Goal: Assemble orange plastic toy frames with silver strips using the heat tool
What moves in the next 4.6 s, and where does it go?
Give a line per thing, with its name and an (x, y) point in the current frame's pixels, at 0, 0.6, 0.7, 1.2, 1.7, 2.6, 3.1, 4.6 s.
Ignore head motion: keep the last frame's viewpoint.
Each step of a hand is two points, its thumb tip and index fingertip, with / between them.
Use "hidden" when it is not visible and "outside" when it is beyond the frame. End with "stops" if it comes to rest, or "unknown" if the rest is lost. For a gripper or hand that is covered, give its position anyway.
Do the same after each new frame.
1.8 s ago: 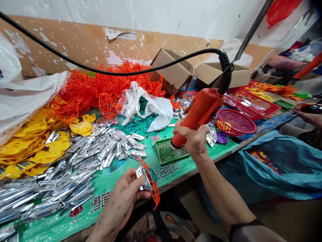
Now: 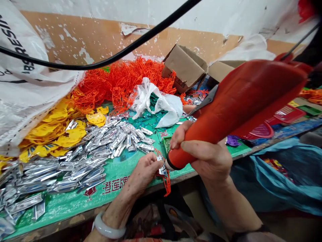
orange electric screwdriver: (236, 108) (219, 113) (220, 114) (215, 120) (221, 128) (224, 110) (220, 111) (215, 111)
orange plastic toy frame: (165, 175) (165, 176) (166, 177) (167, 177) (167, 177) (157, 172) (156, 163) hidden
left hand: (165, 161)/(159, 165) (167, 159)/(163, 165) (167, 158)/(163, 165) (164, 163)/(159, 166) (165, 160)/(159, 166) (150, 162)/(151, 158) (140, 158)/(144, 157) unknown
right hand: (180, 144)/(184, 137) (172, 144)/(177, 145) (170, 145)/(177, 148) (162, 152)/(171, 140) (169, 153)/(178, 156) (190, 125)/(196, 124) (188, 124)/(194, 124) (188, 121)/(192, 122)

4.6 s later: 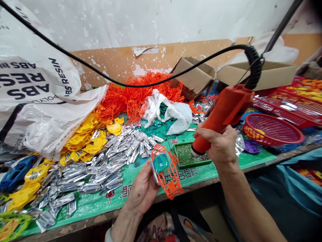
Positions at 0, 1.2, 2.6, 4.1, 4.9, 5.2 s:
orange electric screwdriver: (221, 118) (215, 81) stops
orange plastic toy frame: hidden (155, 189) (141, 183) (143, 178) (150, 181) (150, 181)
silver strip: hidden hidden (151, 167) (148, 178) (148, 192) (150, 196)
right hand: (196, 128)/(201, 128) (192, 127)/(207, 112) (152, 169)/(154, 168) (153, 177)/(156, 181) (156, 192)/(151, 189) (161, 193)/(154, 194)

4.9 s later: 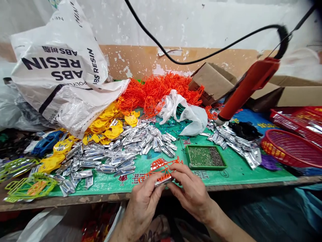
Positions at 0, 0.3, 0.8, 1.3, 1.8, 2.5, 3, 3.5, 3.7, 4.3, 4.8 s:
orange plastic toy frame: (166, 171) (166, 172) (164, 172) (166, 174) (168, 174) (168, 176) (169, 176) (169, 176) (168, 174) (165, 188) (171, 176)
silver strip: (164, 181) (166, 184) (166, 187) (167, 191) hidden hidden hidden hidden hidden (171, 175) (171, 170)
left hand: (167, 187)/(169, 176) (166, 188)/(169, 178) (165, 191)/(168, 181) (164, 193)/(168, 185) (166, 193)/(170, 182) (160, 196)/(167, 195) (159, 197)/(169, 196) (160, 193)/(170, 192) (160, 192)/(169, 185) (173, 181)/(169, 183) (174, 174)/(175, 178)
right hand: (171, 182)/(168, 178) (176, 184)/(171, 183) (176, 188)/(174, 188) (178, 189)/(175, 189) (180, 190)/(174, 186) (182, 192)/(174, 187) (181, 192)/(173, 188) (181, 190)/(173, 188) (177, 189)/(171, 189) (173, 178)/(172, 166) (254, 103)/(288, 89)

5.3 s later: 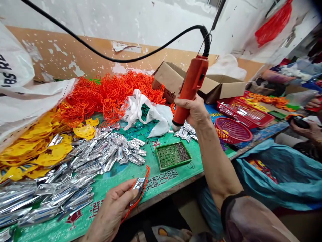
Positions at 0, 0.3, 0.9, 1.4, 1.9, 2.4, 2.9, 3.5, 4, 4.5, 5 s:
orange electric screwdriver: (190, 91) (188, 115) (187, 118) (186, 120) (189, 118) (177, 124) (168, 128) (174, 130) (182, 133) (194, 124) (188, 128)
silver strip: (138, 185) (141, 184) (145, 182) (145, 181) (144, 180) (146, 181) (146, 181) (146, 182) (145, 183) (136, 183) (138, 184)
left hand: (142, 189)/(146, 182) (145, 187)/(148, 181) (148, 185)/(151, 180) (149, 184)/(152, 179) (150, 184)/(153, 177) (150, 186)/(154, 185) (149, 187)/(153, 188) (150, 187)/(153, 188) (150, 187)/(154, 181) (142, 184)/(138, 188) (145, 183)/(140, 187)
right hand: (174, 102)/(179, 89) (170, 123)/(174, 110) (170, 127)/(173, 117) (169, 129)/(172, 124) (172, 126)/(177, 123) (163, 144)/(164, 130) (153, 153)/(157, 135) (149, 159)/(155, 155) (148, 162)/(154, 157) (174, 135)/(178, 136) (169, 138)/(173, 138)

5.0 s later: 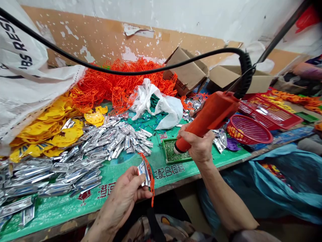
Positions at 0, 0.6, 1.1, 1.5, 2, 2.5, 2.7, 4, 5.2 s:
orange electric screwdriver: (206, 121) (205, 122) (211, 118) hidden hidden hidden hidden hidden (218, 110)
orange plastic toy frame: (149, 178) (151, 178) (152, 177) (152, 180) (151, 180) (151, 180) (150, 181) (150, 181) (136, 200)
silver strip: (144, 173) (146, 174) (147, 173) (149, 173) (149, 173) (149, 172) (148, 172) (147, 174) (125, 189)
left hand: (152, 173)/(146, 177) (153, 173)/(150, 175) (153, 170)/(148, 177) (154, 170)/(149, 177) (154, 170)/(151, 176) (153, 171)/(151, 175) (153, 172)/(153, 174) (153, 171)/(152, 175) (132, 182)/(136, 172)
right hand: (180, 131)/(184, 132) (177, 132)/(182, 133) (184, 129)/(188, 129) (179, 143)/(187, 137) (159, 158)/(165, 143) (155, 159)/(164, 125) (155, 161)/(163, 135) (144, 173)/(153, 178) (186, 117)/(197, 110)

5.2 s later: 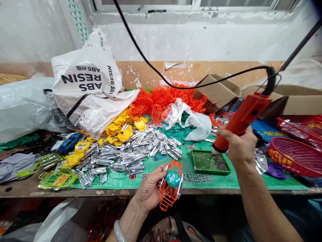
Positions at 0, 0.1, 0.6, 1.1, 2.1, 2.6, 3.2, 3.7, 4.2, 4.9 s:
orange electric screwdriver: (241, 122) (240, 122) (258, 110) (240, 104) stops
orange plastic toy frame: (171, 185) (166, 188) (162, 187) (148, 185) (147, 167) (146, 177) (167, 169) (171, 175) stops
silver strip: (163, 175) (158, 178) (154, 177) (140, 176) hidden hidden hidden hidden hidden hidden
yellow plastic plate: hidden hidden hidden hidden hidden (163, 138) (179, 175) (192, 174) (190, 176) (189, 179)
yellow plastic plate: (140, 125) (140, 125) (140, 125) (140, 125) (145, 122) (150, 133) stops
left hand: (169, 171)/(170, 165) (166, 172)/(168, 169) (160, 178)/(158, 167) (143, 170)/(144, 163) (152, 172)/(151, 162) (145, 165)/(148, 161) (168, 182)/(178, 165) (179, 190)/(192, 171) (181, 190)/(195, 171) (183, 188)/(192, 179)
right hand: (216, 128)/(226, 123) (218, 126)/(230, 122) (227, 125)/(237, 122) (167, 136)/(168, 133) (147, 123)/(148, 119) (160, 139)/(165, 143) (177, 193)/(179, 168) (193, 198)/(193, 160) (189, 199)/(188, 163) (196, 208)/(188, 163)

